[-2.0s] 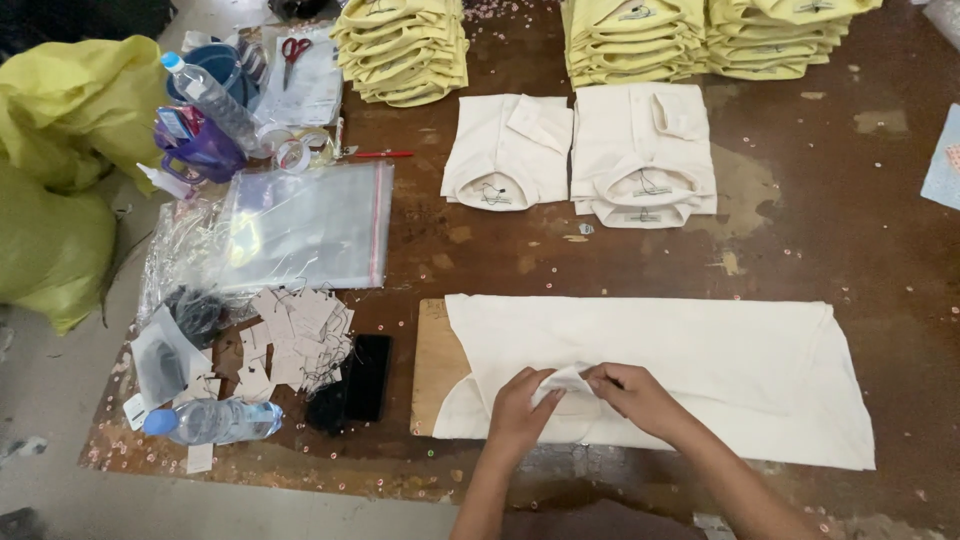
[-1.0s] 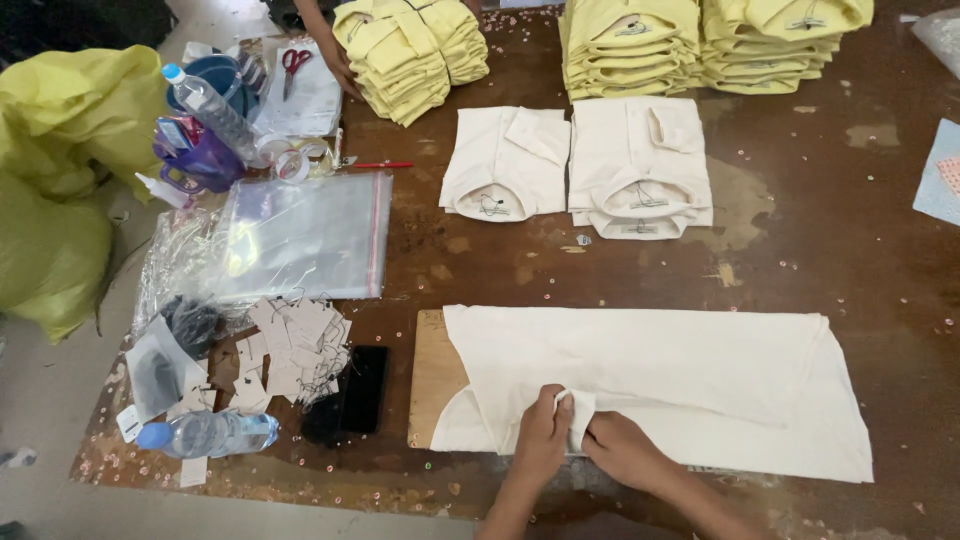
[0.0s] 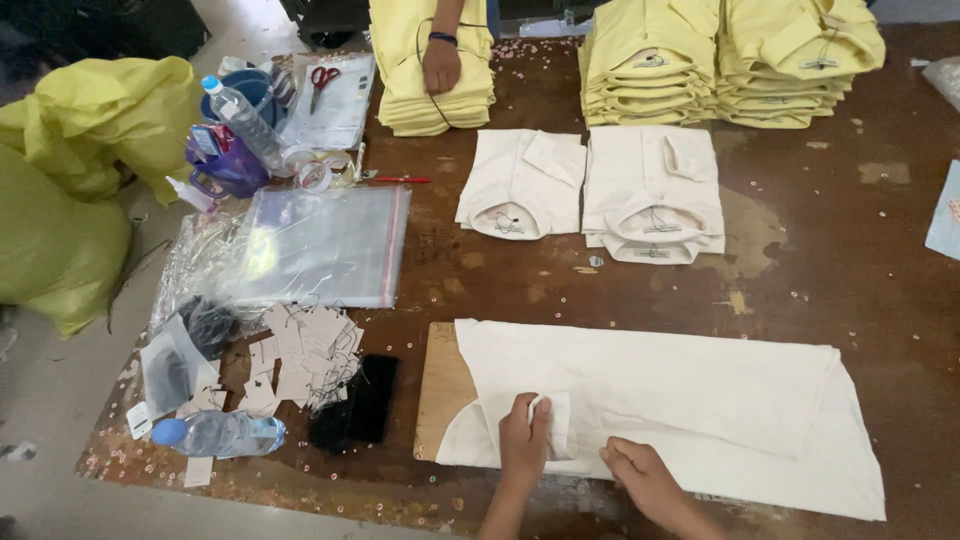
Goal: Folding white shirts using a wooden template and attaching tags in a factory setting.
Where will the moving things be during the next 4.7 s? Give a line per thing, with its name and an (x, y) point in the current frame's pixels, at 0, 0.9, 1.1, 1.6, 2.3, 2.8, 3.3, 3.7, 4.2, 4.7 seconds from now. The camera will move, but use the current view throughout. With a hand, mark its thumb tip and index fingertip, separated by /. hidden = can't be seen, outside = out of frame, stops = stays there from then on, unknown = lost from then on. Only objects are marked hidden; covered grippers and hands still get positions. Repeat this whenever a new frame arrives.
white collared shirt: (660, 408) (663, 408) (660, 411) (659, 409) (645, 407) (640, 401) (635, 401) (639, 402) (641, 407) (667, 406)
left hand: (544, 400)/(547, 404) (513, 384)/(521, 384) (513, 385)/(520, 381) (547, 407)/(549, 398) (546, 418)/(551, 403) (543, 407)/(549, 402) (492, 375)/(518, 388) (488, 416)/(483, 435) (541, 413)/(529, 388) (639, 415)/(614, 392)
right hand: (603, 450)/(626, 472) (683, 391)/(670, 399) (686, 413)/(680, 427) outside/(725, 525) (576, 440)/(575, 406) (588, 451)/(622, 371) (582, 298)/(581, 281) (573, 398)/(569, 384) (576, 380)/(582, 352) (772, 374)/(779, 351)

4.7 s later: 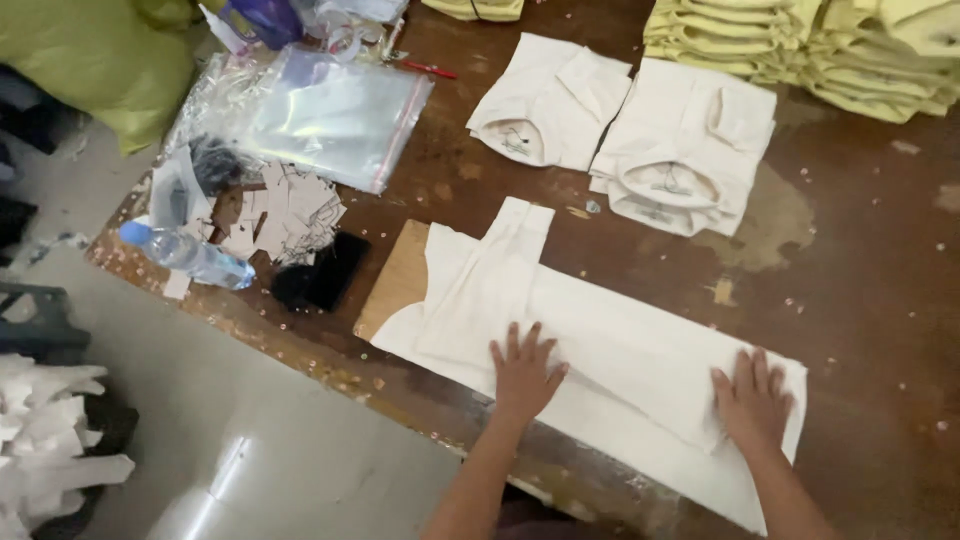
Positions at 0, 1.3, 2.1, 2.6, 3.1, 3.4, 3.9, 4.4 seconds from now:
white collared shirt: (600, 368) (574, 370) (542, 376) (405, 322) (397, 300) (411, 309) (482, 370) (502, 390)
wooden folding board: (399, 278) (399, 278) (399, 278) (399, 278) (399, 278) (397, 270) (552, 429) (568, 442)
left hand: (565, 365)/(553, 338) (655, 458)/(634, 471) (692, 515)/(638, 438) (396, 357)/(409, 356) (369, 343)/(374, 350) (370, 340)/(369, 346) (475, 460)/(482, 451) (484, 440)/(478, 429)
right hand: (718, 371)/(740, 353) (716, 349)/(707, 357) (690, 394)/(678, 397) (415, 281)/(418, 293) (485, 246)/(488, 239) (484, 262)/(498, 260) (578, 320)/(576, 328) (593, 418)/(596, 425)

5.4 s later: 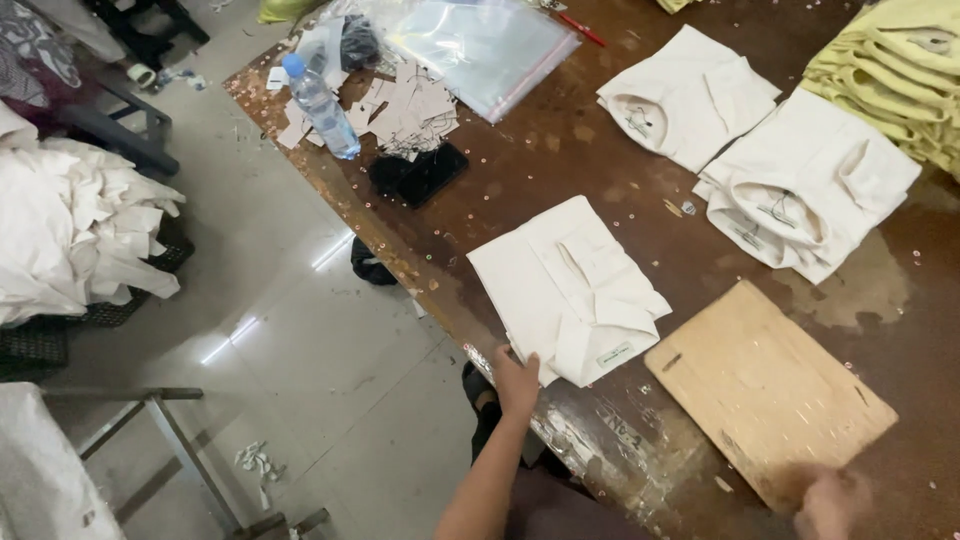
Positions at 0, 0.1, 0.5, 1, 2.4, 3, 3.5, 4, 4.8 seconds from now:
white collared shirt: (567, 293) (570, 291) (533, 262) (482, 160) (532, 274) (540, 293) stops
wooden folding board: (771, 393) (769, 365) (750, 351) stops
paper hang tag with black string: hidden hidden hidden hidden (537, 303) (565, 313) (609, 345) (598, 424) (564, 420)
left hand: (531, 352)/(508, 346) (531, 353)/(524, 370) (489, 327)/(488, 337) (400, 133)/(396, 132) (521, 313)/(528, 294) (538, 321)/(541, 300) (555, 371)/(558, 351) (554, 391)/(564, 370) (567, 362)/(581, 362)
right hand: (823, 482)/(833, 472) (773, 417)/(817, 413) (517, 325)/(526, 295) (484, 249)/(495, 225) (551, 345)/(561, 308) (585, 356)/(579, 364) (679, 351)/(682, 362) (594, 402)/(595, 394) (574, 371)/(570, 373)

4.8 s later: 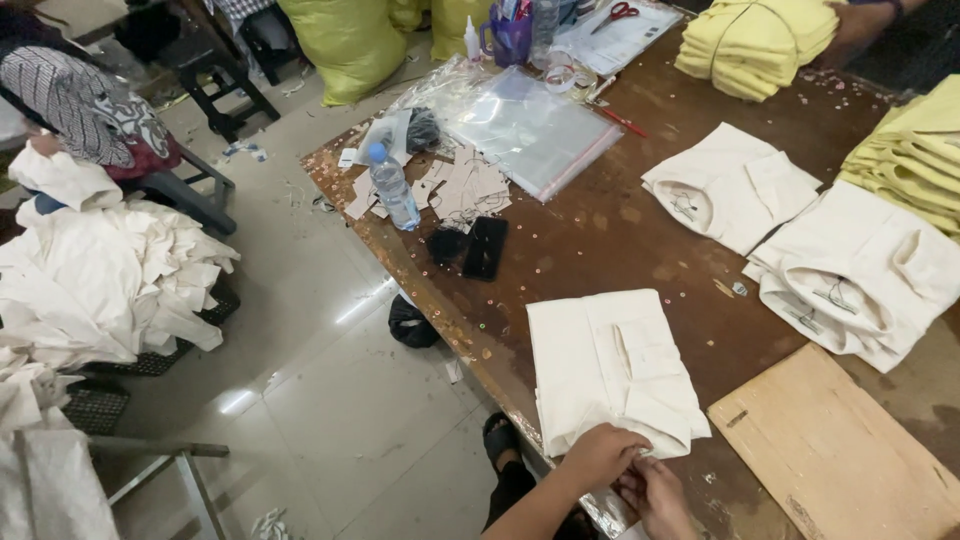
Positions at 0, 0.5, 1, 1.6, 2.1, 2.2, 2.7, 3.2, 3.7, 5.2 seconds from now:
paper hang tag with black string: (627, 511) (631, 538) (633, 520) (658, 506) (651, 499) (650, 498) (641, 496) (640, 495) (632, 484) (627, 438)
left hand: (634, 447)/(649, 448) (637, 452)/(646, 446) (617, 408)/(620, 412) (633, 414)/(623, 388) (643, 450)/(651, 419) (641, 456)/(655, 426) (641, 454)/(655, 431) (640, 453)/(654, 430) (647, 455)/(653, 431) (608, 455)/(616, 437)
right hand: (635, 456)/(631, 458) (638, 462)/(631, 457) (641, 492)/(639, 480) (659, 508)/(653, 491) (660, 479)/(658, 479) (655, 468)/(653, 468) (644, 460)/(640, 456) (645, 462)/(643, 457) (647, 463)/(639, 456) (625, 434)/(619, 425)

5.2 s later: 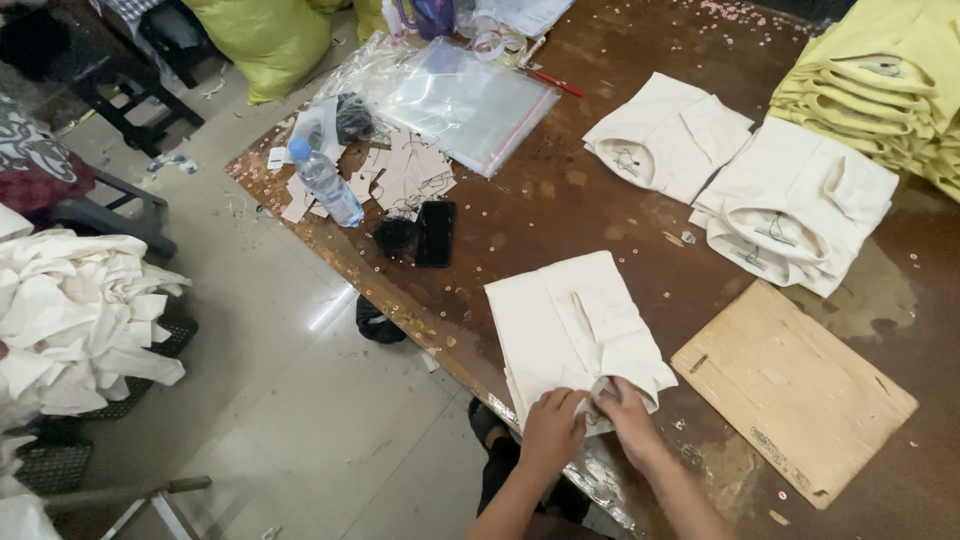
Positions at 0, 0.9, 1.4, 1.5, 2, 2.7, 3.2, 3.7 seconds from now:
white collared shirt: (576, 339) (576, 293) (607, 368) (604, 368) (597, 373) (821, 203) (819, 170) (831, 179)
left hand: (581, 416)/(587, 397) (560, 385)/(571, 358) (579, 449)/(577, 427) (563, 431)/(554, 405) (569, 410)/(534, 401) (757, 207)/(751, 186) (754, 174)/(727, 167) (643, 366)/(654, 346)
right hand: (595, 392)/(589, 385) (619, 395)/(617, 354) (641, 458)/(641, 439) (659, 431)/(660, 424) (645, 381)/(646, 391) (880, 235)/(878, 230) (851, 207)/(861, 217) (743, 381)/(775, 365)

